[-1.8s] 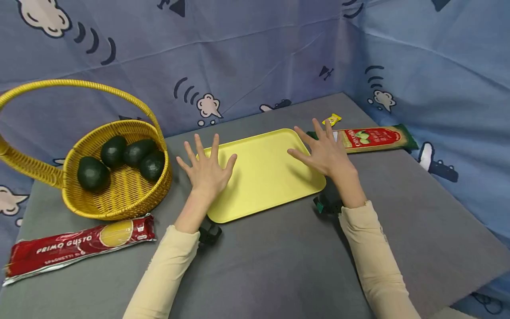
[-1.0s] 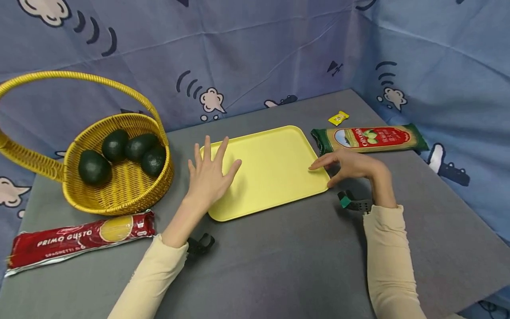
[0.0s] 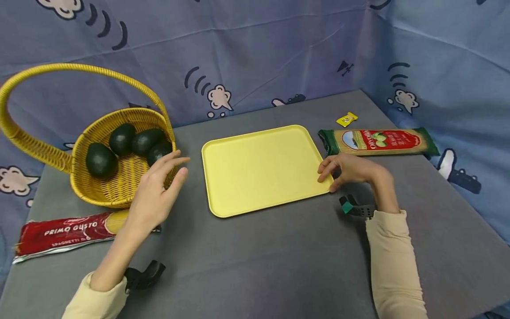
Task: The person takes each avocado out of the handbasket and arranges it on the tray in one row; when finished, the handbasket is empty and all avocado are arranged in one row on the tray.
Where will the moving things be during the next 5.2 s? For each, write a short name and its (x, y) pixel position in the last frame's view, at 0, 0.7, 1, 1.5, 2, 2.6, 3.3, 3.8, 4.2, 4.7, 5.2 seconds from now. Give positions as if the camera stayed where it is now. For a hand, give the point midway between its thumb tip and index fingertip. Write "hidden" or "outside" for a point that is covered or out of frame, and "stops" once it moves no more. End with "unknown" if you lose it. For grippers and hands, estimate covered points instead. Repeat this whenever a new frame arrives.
dark green avocado: (159, 152) (159, 152) (159, 152) (159, 155) (159, 157) (157, 159) (158, 159) (152, 158) (141, 151) (198, 148) (240, 141)
left hand: (197, 163) (156, 149) (163, 149) (171, 153) (175, 151) (171, 155) (172, 154) (160, 149) (148, 144) (204, 144) (249, 137)
right hand: (331, 187) (317, 183) stops

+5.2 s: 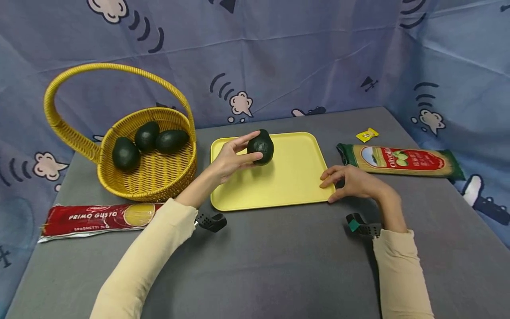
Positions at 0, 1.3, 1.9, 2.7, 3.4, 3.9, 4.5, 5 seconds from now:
dark green avocado: (261, 147) (283, 142) (293, 139) (297, 140) (306, 141) (310, 140) stops
left hand: (269, 144) (294, 138) (304, 135) (307, 136) (315, 138) stops

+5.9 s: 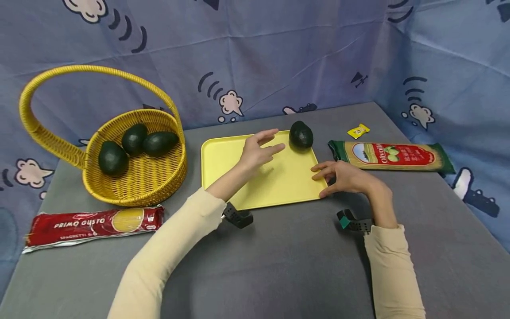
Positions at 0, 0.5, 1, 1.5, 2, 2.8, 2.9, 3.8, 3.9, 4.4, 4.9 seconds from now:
left hand: (289, 138) (234, 137) (180, 126) (174, 123) (183, 129) (165, 136) (165, 138) (181, 138) (180, 137) (177, 135) (171, 137)

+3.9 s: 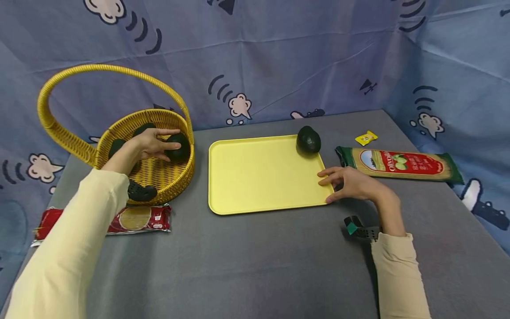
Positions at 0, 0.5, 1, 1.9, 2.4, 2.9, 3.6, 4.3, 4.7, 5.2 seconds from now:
dark green avocado: (177, 148) (177, 146) (172, 148) (171, 153) (184, 154) (222, 159) (256, 153) (258, 141) (270, 140) (278, 142)
left hand: (190, 138) (187, 136) (180, 137) (178, 142) (194, 145) (230, 151) (264, 147) (267, 135) (279, 133) (289, 137)

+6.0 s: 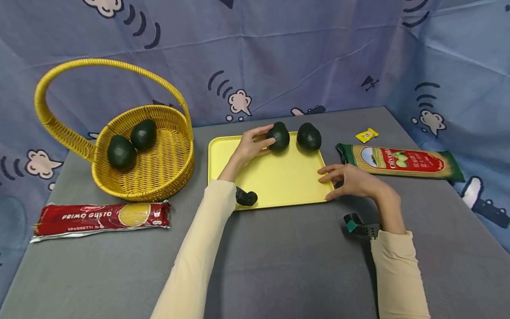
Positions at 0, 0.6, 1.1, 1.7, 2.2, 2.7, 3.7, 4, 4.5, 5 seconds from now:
dark green avocado: (121, 152) (121, 152) (121, 152) (121, 152) (121, 152) (121, 152) (130, 152) stops
left hand: (282, 133) (290, 132) (279, 128) (247, 137) (194, 138) (141, 144) (138, 146) (143, 143) (145, 138) (145, 139)

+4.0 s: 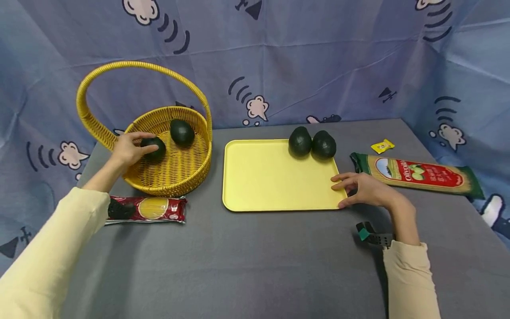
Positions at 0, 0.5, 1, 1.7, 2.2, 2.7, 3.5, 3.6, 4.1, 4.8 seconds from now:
dark green avocado: (153, 150) (156, 149) (155, 148) (153, 145) (161, 143) (205, 148) (260, 159) (263, 156) (267, 142) (263, 140)
left hand: (165, 142) (167, 137) (167, 137) (161, 137) (166, 138) (209, 145) (267, 155) (271, 152) (276, 138) (268, 138)

